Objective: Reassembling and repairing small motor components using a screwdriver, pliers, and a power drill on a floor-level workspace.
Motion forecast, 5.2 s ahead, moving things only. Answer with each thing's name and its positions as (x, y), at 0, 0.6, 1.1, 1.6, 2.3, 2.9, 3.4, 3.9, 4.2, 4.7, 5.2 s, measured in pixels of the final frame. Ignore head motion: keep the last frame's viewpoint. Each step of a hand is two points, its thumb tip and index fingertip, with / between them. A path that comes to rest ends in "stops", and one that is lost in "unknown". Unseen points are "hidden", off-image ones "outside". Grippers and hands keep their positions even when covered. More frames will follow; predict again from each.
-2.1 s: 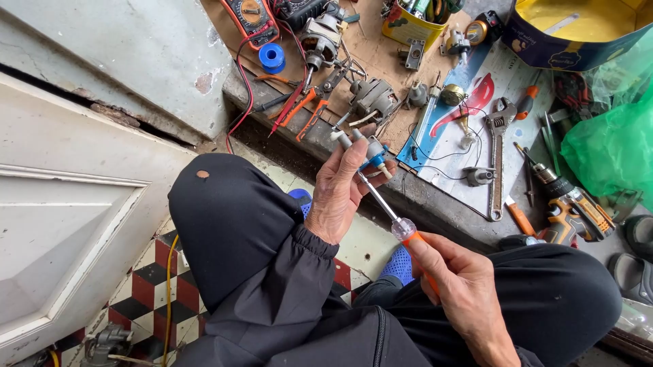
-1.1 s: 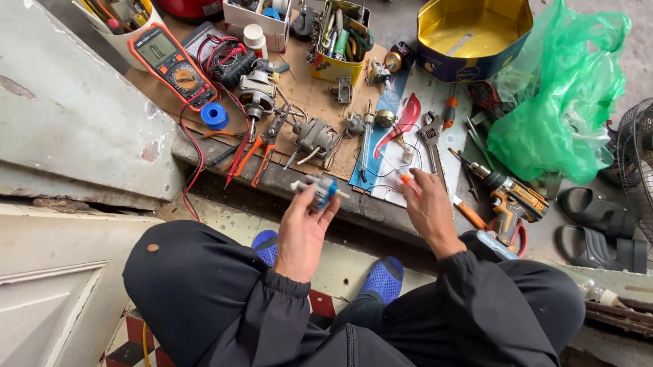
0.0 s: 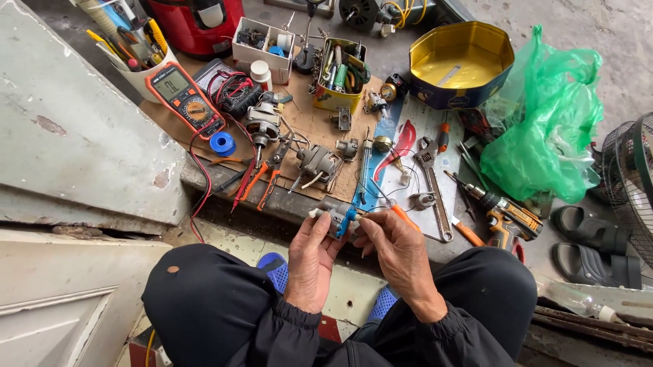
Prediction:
gearbox with blue cover: (339, 219) (346, 224) (348, 218) (347, 216) (330, 259) (349, 223) (356, 263) (354, 270) (355, 271) (347, 268) (347, 270)
grey gearbox with black cover: (375, 103) (375, 103) (375, 103) (375, 103) (387, 102) (386, 106) (371, 229) (376, 234) (375, 238) (367, 234) (361, 231)
left hand: (324, 220)/(330, 212) (340, 231)/(338, 204) (338, 222)/(337, 201) (338, 214)/(340, 203) (315, 252)/(321, 244) (334, 205)/(347, 204) (364, 228)/(358, 211) (357, 234)/(366, 245) (361, 235)/(367, 244) (351, 232)/(359, 240) (364, 243)/(356, 227)
right hand: (362, 226)/(358, 225) (372, 223)/(366, 221) (372, 215)/(367, 215) (371, 208)/(366, 208) (392, 115)/(399, 118) (402, 123)/(401, 115) (393, 241)/(392, 230) (399, 235)/(394, 226) (396, 238)/(391, 228) (390, 238)/(386, 229) (385, 239)/(379, 231)

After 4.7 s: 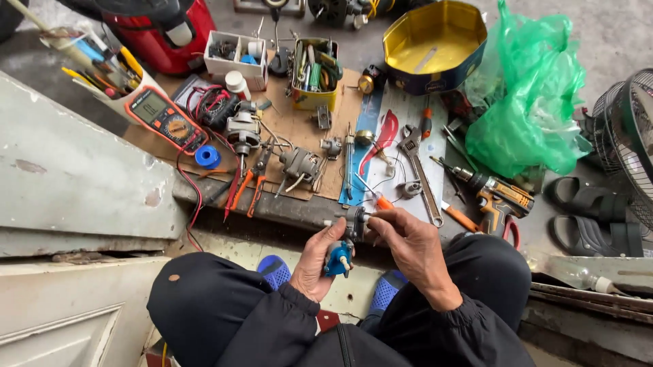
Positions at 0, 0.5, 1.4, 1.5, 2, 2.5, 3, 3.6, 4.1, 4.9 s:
gearbox with blue cover: (339, 259) (338, 260) (336, 262) (336, 263) (335, 262) (333, 265) (336, 266) (335, 262) (326, 244) (331, 246)
grey gearbox with black cover: (353, 224) (344, 223) (345, 224) (346, 224) (346, 224) (344, 228) (346, 228) (342, 228) (309, 211) (315, 213)
left hand: (339, 224)/(348, 231) (351, 233)/(344, 218) (343, 228)/(344, 228) (344, 229)/(344, 229) (340, 227)/(342, 231) (340, 228)/(342, 230) (344, 231)/(344, 232) (339, 227)/(338, 229) (322, 211)/(310, 212) (333, 216)/(316, 211)
right hand: (373, 226)/(369, 218) (369, 227)/(363, 221) (374, 224)/(368, 228) (372, 227)/(368, 228) (373, 225)/(368, 223) (373, 226)/(368, 220) (370, 227)/(366, 226) (374, 224)/(368, 216) (348, 252)/(343, 248) (348, 243)/(340, 266)

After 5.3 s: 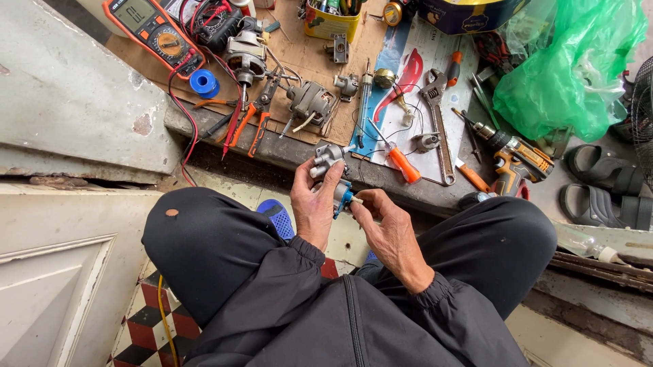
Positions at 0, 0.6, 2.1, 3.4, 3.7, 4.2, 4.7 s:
gearbox with blue cover: (342, 197) (344, 197) (322, 169) (295, 200) (299, 203) stops
grey gearbox with black cover: (328, 160) (330, 160) (304, 144) (275, 173) (280, 175) (288, 172) (285, 173)
left hand: (345, 163)/(325, 159) (348, 166)/(325, 159) (305, 140)/(306, 151) (278, 174)/(274, 179) (283, 175)/(279, 180) (292, 176)/(286, 179) (289, 178)/(283, 182)
right hand: (355, 203)/(354, 197) (358, 196)/(350, 206) (423, 96)/(426, 98) (364, 168)/(365, 161) (355, 168)/(356, 162) (369, 163)/(369, 156) (337, 142)/(336, 140)

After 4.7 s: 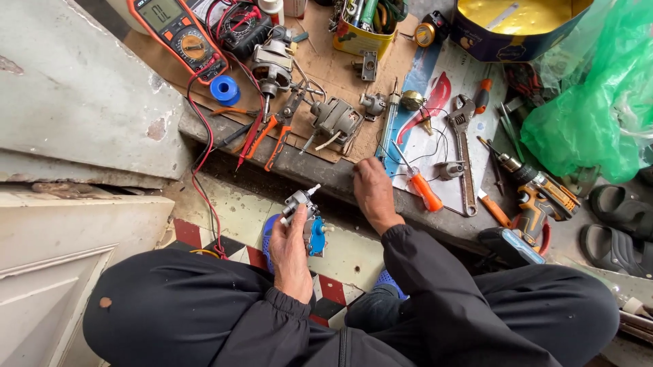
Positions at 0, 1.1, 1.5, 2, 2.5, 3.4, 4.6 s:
gearbox with blue cover: (315, 236) (321, 237) (313, 236) (293, 225) (257, 227) (329, 230) (343, 249)
grey gearbox with black cover: (299, 204) (305, 203) (298, 203) (274, 197) (231, 193) (309, 190) (336, 209)
small whitish plastic linkage piece: hidden hidden hidden hidden (334, 219) (365, 148) (365, 148)
left hand: (303, 212)/(295, 212) (309, 211)/(302, 212) (303, 211)/(295, 211) (276, 200)/(275, 206) (228, 202)/(232, 204) (318, 200)/(309, 191) (342, 216)/(331, 216)
right hand: (355, 173)/(355, 171) (384, 184)/(381, 178) (377, 182)/(372, 177) (350, 201)/(347, 196) (340, 225)/(342, 222) (387, 197)/(379, 185) (364, 217)/(358, 212)

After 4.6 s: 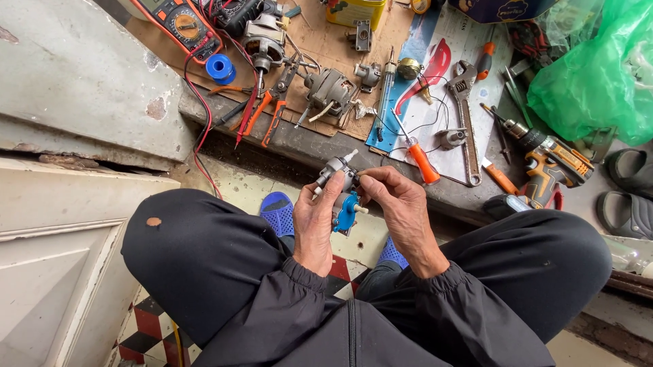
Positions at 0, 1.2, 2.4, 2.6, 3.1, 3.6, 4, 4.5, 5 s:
grey gearbox with black cover: (336, 173) (334, 169) (314, 165) (315, 163) (314, 165) (319, 164) (321, 157) stops
left hand: (341, 177)/(333, 182) (345, 181)/(329, 183) (331, 171)/(306, 171) (331, 172)/(307, 170) (330, 173)/(307, 172) (335, 171)/(314, 171) (336, 163)/(315, 164) stops
right hand: (363, 178)/(358, 174) (365, 184)/(359, 174) (360, 207)/(350, 222) (360, 207)/(349, 219) (357, 205)/(347, 217) (355, 203)/(347, 219) (357, 204)/(348, 222) (357, 206)/(355, 212) (355, 207)/(357, 206)

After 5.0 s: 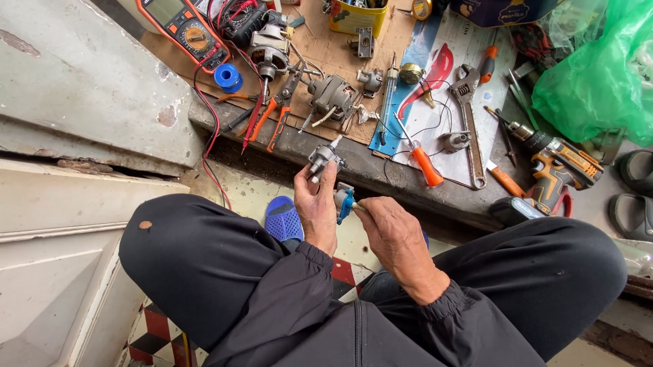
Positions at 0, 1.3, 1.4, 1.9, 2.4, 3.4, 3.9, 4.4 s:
gearbox with blue cover: (344, 203) (346, 201) (344, 198) (349, 202) (352, 206) (354, 207) (337, 202) (306, 195)
grey gearbox with black cover: (324, 159) (325, 158) (322, 158) (330, 161) (334, 164) (342, 171) (324, 173) (313, 149)
small whitish plastic linkage piece: (365, 114) (365, 114) (365, 114) (365, 114) (365, 114) (365, 114) (365, 114) (360, 101)
left hand: (335, 166)/(318, 164) (336, 166)/(319, 162) (332, 165)/(314, 162) (339, 168)/(322, 165) (346, 169)/(328, 167) (346, 172)/(337, 174) (319, 175)/(320, 182) (297, 163)/(321, 146)
right hand: (356, 208)/(358, 207) (369, 193)/(361, 230) (360, 199)/(362, 190) (365, 191)/(365, 174) (368, 190)/(364, 174) (373, 188)/(366, 176) (388, 160)/(380, 155) (364, 111)/(364, 104)

